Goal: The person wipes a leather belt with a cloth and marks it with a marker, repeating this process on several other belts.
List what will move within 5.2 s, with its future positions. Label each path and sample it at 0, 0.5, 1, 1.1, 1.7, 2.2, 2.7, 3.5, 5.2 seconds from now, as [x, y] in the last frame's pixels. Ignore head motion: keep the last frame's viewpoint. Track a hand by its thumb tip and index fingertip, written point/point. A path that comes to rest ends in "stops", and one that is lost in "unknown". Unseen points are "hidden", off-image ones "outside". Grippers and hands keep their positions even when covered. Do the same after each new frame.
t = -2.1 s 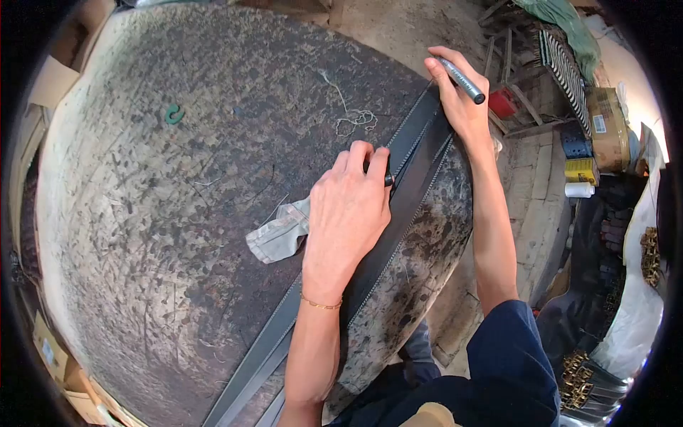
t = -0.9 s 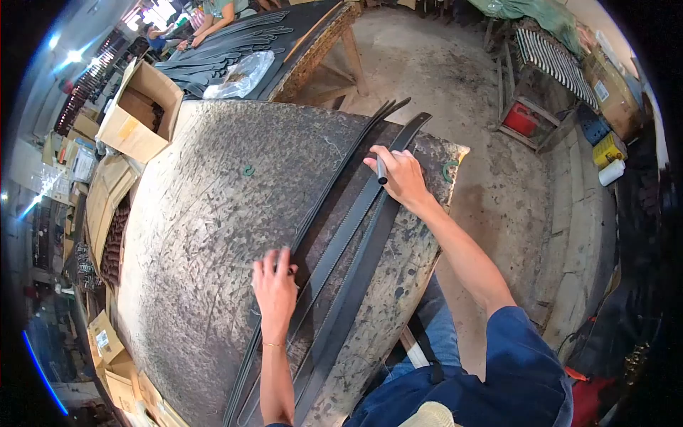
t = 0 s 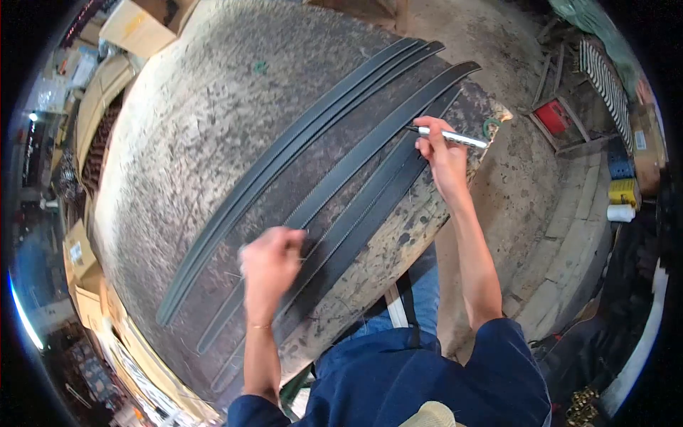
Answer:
silver marker pen: [448, 136] [442, 169] [440, 170] [441, 169] [437, 174] [449, 165] [463, 153] [463, 164] [465, 161]
gray wiping cloth: [288, 220] [313, 219] [314, 219] [314, 220] [314, 218] [313, 218] [313, 216] hidden hidden
plain dark leather belt: [347, 249] [322, 237] [321, 233] [321, 233] [320, 232] [321, 233] [325, 225] hidden hidden
left hand: [292, 235]/[289, 237] [381, 212]/[392, 186] [381, 211]/[392, 188] [381, 213]/[392, 188] [382, 215]/[395, 184] [383, 215]/[395, 183] [387, 206]/[393, 178] unknown
right hand: [429, 122]/[414, 123] [414, 158]/[427, 164] [413, 159]/[425, 165] [414, 158]/[426, 164] [409, 164]/[423, 170] [422, 155]/[432, 163] [440, 137]/[453, 152] [443, 147]/[455, 163] [448, 142]/[456, 158]

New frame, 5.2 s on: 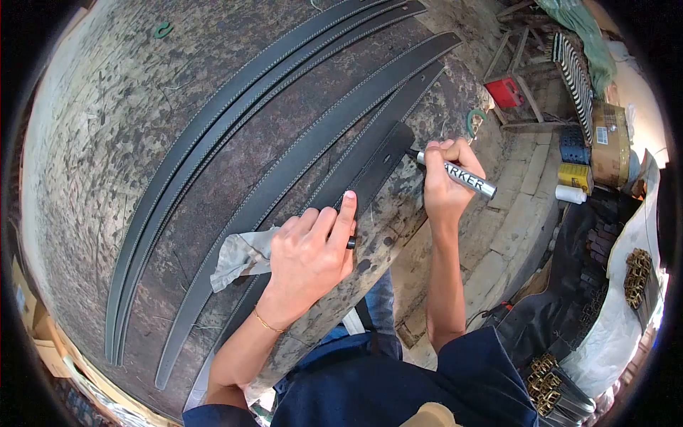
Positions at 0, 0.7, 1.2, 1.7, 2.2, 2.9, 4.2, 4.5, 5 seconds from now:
silver marker pen: [455, 173] [458, 169] [459, 169] [458, 175] [447, 182] [438, 191] [466, 168] [451, 153] [326, 342]
gray wiping cloth: hidden [242, 257] [243, 257] [243, 257] [244, 258] [244, 258] [219, 321] [213, 393] [218, 396]
black marker cap: hidden [351, 242] [351, 243] [351, 243] [350, 242] [350, 242] [268, 337] [243, 385] [261, 386]
plain dark leather belt: hidden [263, 286] [264, 287] [264, 286] [264, 286] [264, 287] [305, 276] [279, 298] [258, 331]
right hand: [432, 143]/[442, 167] [441, 136]/[443, 159] [440, 135]/[443, 160] [439, 141]/[446, 168] [419, 154]/[433, 176] [408, 163]/[425, 184] [437, 141]/[441, 142] [425, 144]/[433, 121] [300, 338]/[302, 336]

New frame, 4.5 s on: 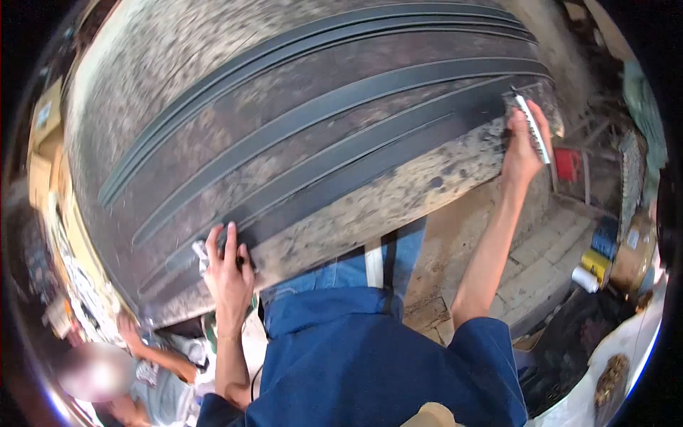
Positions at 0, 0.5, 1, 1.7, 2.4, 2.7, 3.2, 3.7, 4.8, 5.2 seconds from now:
silver marker pen: [531, 127] [383, 224] [338, 229] [334, 231] [312, 248] [311, 248] [365, 223] [426, 219] [398, 194] [384, 190]
black marker cap: [240, 262] [256, 276] [257, 275] [256, 275] [258, 276] [258, 276] [258, 266] [253, 272] stops
plain dark leather belt: [341, 183] [297, 209] [285, 221] [283, 222] [280, 226] [279, 225] [279, 222] [301, 207] [320, 206] [317, 207]
left hand: [238, 247]/[234, 225] [253, 270]/[250, 244] [254, 271]/[251, 242] [252, 270]/[251, 242] [256, 271]/[252, 242] [257, 271]/[252, 242] [256, 254]/[246, 231] [245, 267]/[243, 239] [258, 270]/[254, 239] [252, 266]/[253, 238]
right hand: [517, 111]/[526, 101] [355, 214]/[362, 208] [313, 216]/[325, 217] [315, 218]/[324, 214] [289, 231]/[304, 234] [290, 231]/[303, 233] [354, 216]/[362, 194] [413, 204]/[418, 188] [362, 180]/[374, 179] [355, 171]/[367, 171]

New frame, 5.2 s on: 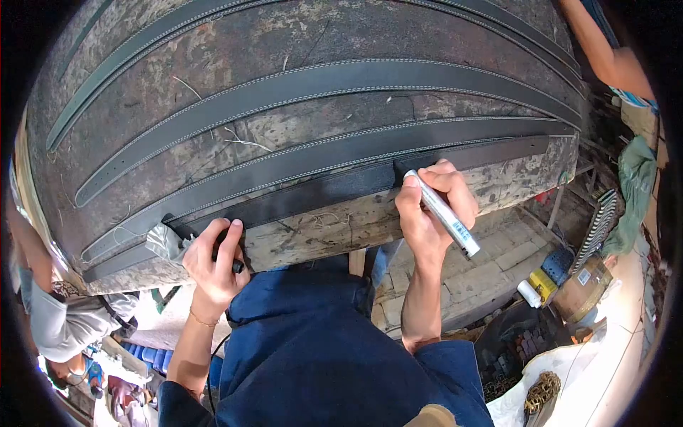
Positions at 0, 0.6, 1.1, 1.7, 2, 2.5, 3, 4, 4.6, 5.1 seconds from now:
silver marker pen: [440, 210] [445, 213] [463, 221] [434, 234] [434, 231] [429, 238] [422, 239] [526, 225] [500, 212] [499, 211]
plain dark leather belt: [326, 191] [323, 192] [325, 191] [322, 193] [320, 192] [315, 193] [317, 192] [348, 182] stops
right hand: [408, 174]/[423, 180] [419, 176]/[431, 180] [436, 188]/[448, 195] [406, 202]/[420, 210] [408, 202]/[420, 208] [400, 204]/[415, 212] [389, 207]/[406, 214] [510, 182]/[516, 194] [483, 174]/[488, 194] [481, 175]/[487, 196]

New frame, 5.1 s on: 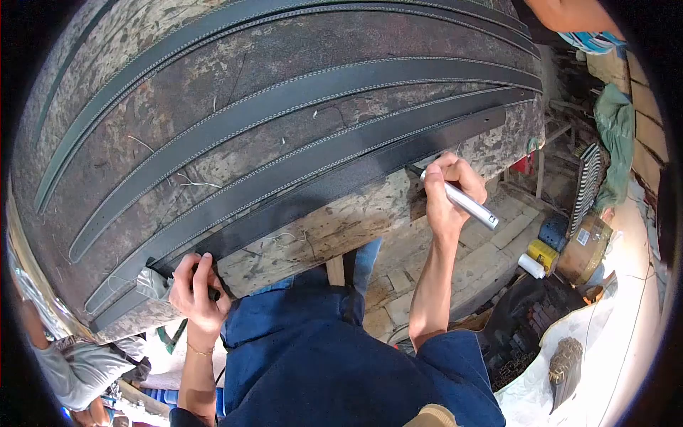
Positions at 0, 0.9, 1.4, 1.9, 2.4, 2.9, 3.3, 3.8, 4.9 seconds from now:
silver marker pen: [457, 196] [458, 196] [447, 199] [460, 198] [452, 198] [462, 196] [466, 197] [469, 198] [470, 200]
right hand: [429, 164]/[441, 184] [425, 166]/[438, 184] [421, 167]/[436, 187] [437, 164]/[447, 185] [428, 166]/[443, 188] [440, 162]/[447, 183] [447, 162]/[453, 186] [451, 162]/[450, 176] [455, 162]/[454, 180]

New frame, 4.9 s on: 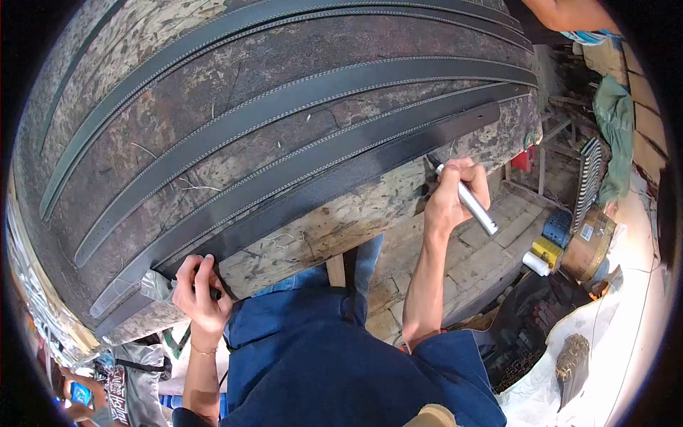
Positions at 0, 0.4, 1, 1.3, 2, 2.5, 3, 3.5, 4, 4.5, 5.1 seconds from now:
silver marker pen: [465, 196] [464, 192] [466, 189] [468, 190] [468, 188] [469, 189] [478, 185] stops
right hand: [448, 159]/[448, 178] [449, 158]/[451, 180] [450, 155]/[451, 177] [453, 156]/[452, 172] [457, 155]/[455, 178] [459, 155]/[457, 177] [466, 153]/[469, 177] [459, 151]/[460, 171] [465, 151]/[464, 167] stops

